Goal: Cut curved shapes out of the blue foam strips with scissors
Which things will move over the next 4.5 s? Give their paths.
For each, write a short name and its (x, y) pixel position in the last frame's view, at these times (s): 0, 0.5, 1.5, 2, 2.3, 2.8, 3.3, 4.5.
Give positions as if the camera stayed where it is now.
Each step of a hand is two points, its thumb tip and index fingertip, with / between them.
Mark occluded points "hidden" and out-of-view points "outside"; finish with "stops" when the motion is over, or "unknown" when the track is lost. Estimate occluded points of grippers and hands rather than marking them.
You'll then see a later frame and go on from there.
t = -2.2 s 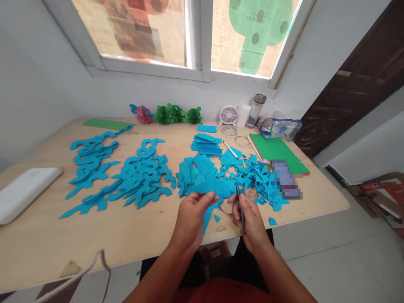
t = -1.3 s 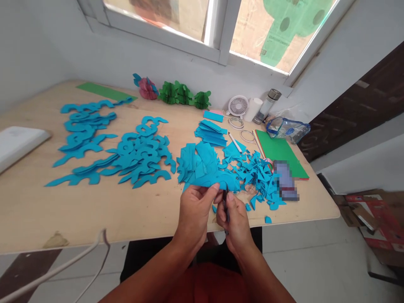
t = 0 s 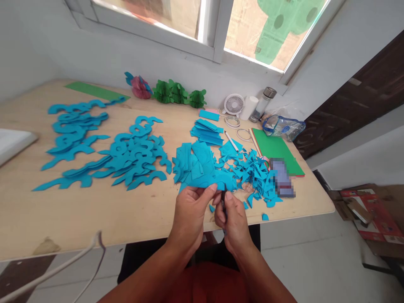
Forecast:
blue foam strip: (216, 183) (215, 185) (211, 191) (212, 189) (214, 188) (214, 187) (214, 186) (216, 191)
left hand: (221, 186)/(218, 192) (220, 187)/(217, 188) (212, 191)/(201, 190) (213, 190)/(200, 188) (217, 192)/(208, 193) (216, 190)/(208, 192) (216, 190)/(208, 192) (218, 193)/(212, 199)
right hand: (227, 192)/(216, 207) (226, 195)/(216, 210) (228, 199)/(219, 214) (224, 199)/(214, 214) (224, 197)/(212, 211) (223, 196)/(211, 211) (223, 196)/(212, 211) (224, 200)/(216, 219)

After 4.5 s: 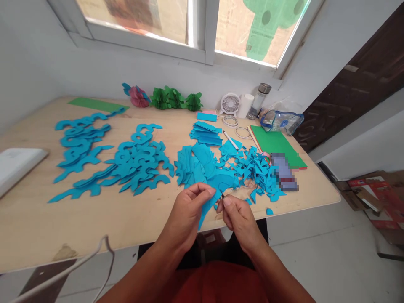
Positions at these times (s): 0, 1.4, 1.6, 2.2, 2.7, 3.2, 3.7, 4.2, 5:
small black scissors: (223, 197) (223, 200) (223, 200) (224, 202) (225, 204) stops
right hand: (225, 197)/(219, 215) (225, 199)/(222, 216) (224, 199)/(222, 218) (225, 201)/(222, 218) (225, 199)/(223, 220) (226, 201)/(229, 221) (224, 199)/(224, 220) (225, 200)/(222, 220) (225, 199)/(226, 219)

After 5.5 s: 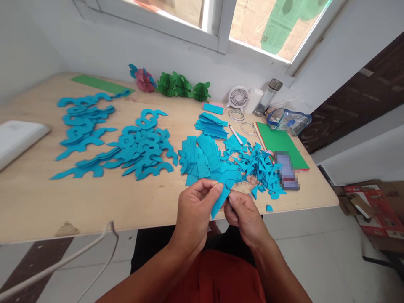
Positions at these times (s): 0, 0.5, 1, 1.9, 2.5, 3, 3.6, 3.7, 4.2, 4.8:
blue foam strip: (224, 186) (225, 187) (225, 188) (225, 190) (222, 190) (222, 192) (217, 192) (217, 193) (218, 195) (220, 198)
left hand: (225, 186)/(222, 192) (226, 185)/(223, 191) (223, 185)/(221, 191) (223, 185)/(219, 188) (222, 184)/(218, 189) (219, 187)/(215, 192) (214, 186)/(210, 189) (214, 186)/(210, 189) (214, 190)/(209, 194) (217, 195)/(212, 200)
right hand: (230, 193)/(230, 213) (230, 193)/(230, 213) (229, 192)/(228, 213) (230, 190)/(231, 212) (227, 191)/(228, 212) (227, 192)/(228, 215) (224, 194)/(223, 217) (224, 195)/(223, 218) (222, 198)/(217, 217) (223, 198)/(218, 216)

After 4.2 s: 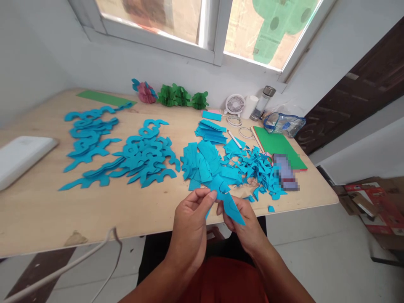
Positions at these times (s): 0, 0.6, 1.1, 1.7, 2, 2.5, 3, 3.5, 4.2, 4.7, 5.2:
small black scissors: hidden hidden hidden hidden hidden hidden (248, 192) (256, 182) (249, 185) stops
blue foam strip: (221, 195) (222, 198) (222, 198) (222, 197) (224, 195) (230, 191) (236, 189) (233, 186) (234, 179) (235, 185) (233, 184)
left hand: (217, 191)/(212, 195) (220, 195)/(215, 200) (219, 191)/(214, 194) (218, 190)/(214, 195) (221, 189)/(216, 197) (226, 184)/(222, 189) (231, 181)/(224, 183) (232, 177)/(225, 179) (234, 181)/(228, 176) (235, 191)/(229, 192) (236, 190)/(230, 193)
right hand: (224, 198)/(220, 217) (225, 198)/(222, 216) (225, 198)/(222, 217) (223, 200)/(223, 215) (224, 197)/(226, 213) (227, 191)/(232, 209) (244, 181)/(237, 185) (244, 181)/(245, 181) (237, 187)/(239, 193) stops

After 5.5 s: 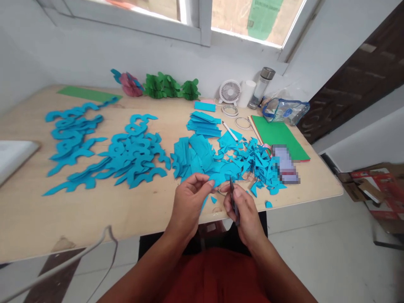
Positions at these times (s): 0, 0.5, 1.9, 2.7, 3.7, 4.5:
small black scissors: (234, 199) (225, 200) (225, 198) (224, 200) stops
left hand: (217, 182)/(211, 182) (218, 183)/(214, 184) (218, 184)/(217, 187) (215, 187)/(215, 188) (217, 186)/(213, 188) (218, 187)/(214, 191)
right hand: (231, 188)/(223, 195) (228, 189)/(216, 205) (226, 188)/(218, 205) (224, 193)/(217, 210) stops

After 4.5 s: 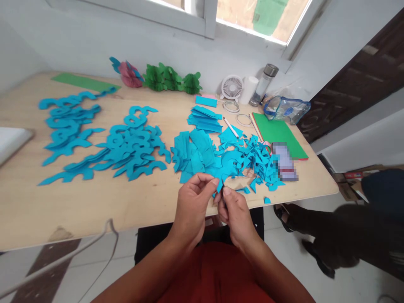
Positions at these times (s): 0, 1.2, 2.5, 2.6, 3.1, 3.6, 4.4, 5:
blue foam strip: (219, 178) (214, 179) (209, 180) (208, 180) (207, 183) (205, 187) (203, 186) (200, 189)
left hand: (220, 181)/(216, 185) (213, 180)/(209, 182) (210, 186)/(207, 193) (209, 185)/(206, 194) (208, 188)/(205, 194) (205, 190)/(202, 199) (202, 194)/(198, 202) (196, 193)/(194, 198)
right hand: (225, 187)/(216, 204) (219, 189)/(214, 207) (215, 189)/(208, 208) (215, 189)/(208, 208) (214, 192)/(207, 211) (212, 193)/(205, 212) (209, 194)/(202, 214) (209, 192)/(208, 195)

